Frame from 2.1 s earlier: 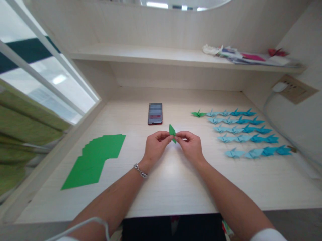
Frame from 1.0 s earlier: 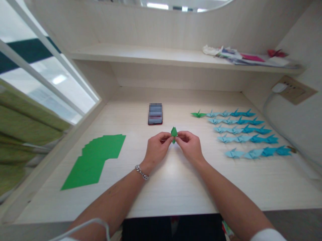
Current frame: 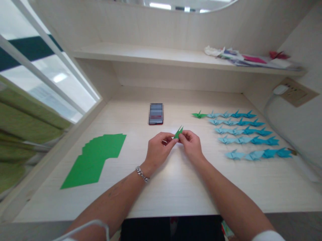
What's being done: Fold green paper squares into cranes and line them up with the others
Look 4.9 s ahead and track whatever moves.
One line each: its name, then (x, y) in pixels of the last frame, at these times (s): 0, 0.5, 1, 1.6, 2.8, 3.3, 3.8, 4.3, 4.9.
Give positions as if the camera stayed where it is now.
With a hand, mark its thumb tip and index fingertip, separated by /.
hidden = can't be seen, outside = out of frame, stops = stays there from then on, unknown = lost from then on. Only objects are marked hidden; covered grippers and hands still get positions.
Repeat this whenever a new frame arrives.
green origami crane: (178, 134) (177, 133) (174, 138) (175, 140) (173, 140) (174, 140) (174, 141) (174, 144) (176, 146)
left hand: (177, 141)/(176, 136) (176, 139)/(177, 138) (174, 138)/(171, 133) (176, 141)/(172, 134) (175, 140)/(171, 133) (176, 140)/(171, 134) (177, 141)/(172, 135) (177, 143)/(172, 136) (179, 145)/(174, 137)

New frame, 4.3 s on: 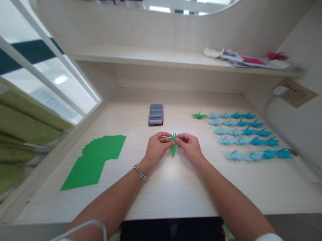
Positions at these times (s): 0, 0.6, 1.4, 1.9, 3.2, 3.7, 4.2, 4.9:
green origami crane: (174, 145) (175, 147) (177, 150) (172, 142) (176, 139) (175, 137) (175, 138) (175, 142)
left hand: (177, 144)/(172, 137) (179, 146)/(174, 139) (180, 149)/(176, 140) (174, 140)/(169, 134) (175, 141)/(173, 138) stops
right hand: (175, 140)/(175, 139) (176, 139)/(176, 139) (177, 140)/(177, 142) (173, 144)/(175, 146) (177, 139)/(179, 135) (177, 140)/(180, 135) (177, 141)/(178, 137) (177, 143)/(177, 139)

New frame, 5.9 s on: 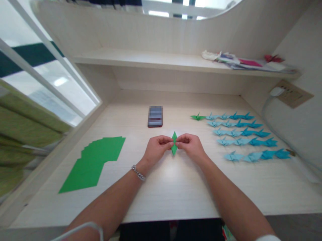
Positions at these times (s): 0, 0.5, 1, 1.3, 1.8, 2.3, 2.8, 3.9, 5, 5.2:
green origami crane: (175, 143) (174, 142) (172, 138) (174, 137) (175, 143) (175, 146) (175, 148) (174, 150) (173, 140) (172, 138)
left hand: (175, 145)/(174, 142) (176, 145)/(172, 141) (172, 140)/(167, 137) (173, 141)/(171, 136) (175, 145)/(173, 142) (174, 145)/(174, 142) (174, 145)/(174, 143) (175, 145)/(171, 141) (171, 140)/(171, 140) (170, 137)/(166, 135)

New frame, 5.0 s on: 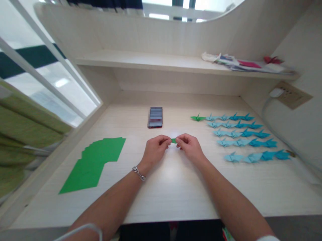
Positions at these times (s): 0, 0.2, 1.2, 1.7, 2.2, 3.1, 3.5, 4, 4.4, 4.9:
green origami crane: (174, 141) (173, 139) (172, 136) (173, 138) (173, 141) (176, 148) (171, 140) (171, 141) (172, 143) (173, 145)
left hand: (171, 141)/(171, 141) (170, 138)/(166, 136) (173, 142)/(172, 139) (173, 141)/(172, 138) (174, 141)/(172, 140) (177, 146)/(173, 142) (173, 143)/(168, 137) (172, 141)/(171, 143) (172, 140)/(175, 140) (174, 143)/(174, 141)

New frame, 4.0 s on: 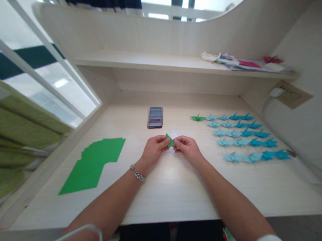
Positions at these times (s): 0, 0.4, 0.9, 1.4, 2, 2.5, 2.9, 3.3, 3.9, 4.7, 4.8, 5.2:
green origami crane: (171, 141) (171, 143) (173, 145) (172, 148) (172, 149) (172, 148) (172, 145) (172, 143) stops
left hand: (172, 141)/(171, 143) (172, 140)/(175, 140) (174, 143)/(174, 141) (173, 145)/(172, 143) (174, 147)/(173, 146) (173, 147)/(173, 145) (173, 145)/(172, 143) stops

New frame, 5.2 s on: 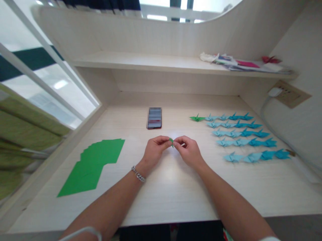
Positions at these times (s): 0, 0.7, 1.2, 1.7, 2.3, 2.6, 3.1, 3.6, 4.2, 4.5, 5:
left hand: (172, 144)/(172, 141) (174, 144)/(172, 145) (173, 143)/(173, 143) (172, 143)/(170, 140) (174, 145)/(173, 145) (172, 142)/(172, 145) (169, 139)/(170, 141) (172, 142)/(168, 139) (172, 143)/(172, 146) (173, 144)/(173, 147) (173, 142)/(171, 149)
right hand: (175, 143)/(173, 143) (175, 144)/(173, 146) (173, 144)/(172, 144) (175, 142)/(174, 144) (175, 144)/(175, 145) (175, 144)/(175, 144) (177, 141)/(179, 138) (176, 142)/(176, 140) (177, 144)/(176, 144) (177, 145)/(177, 150) (175, 141)/(176, 146)

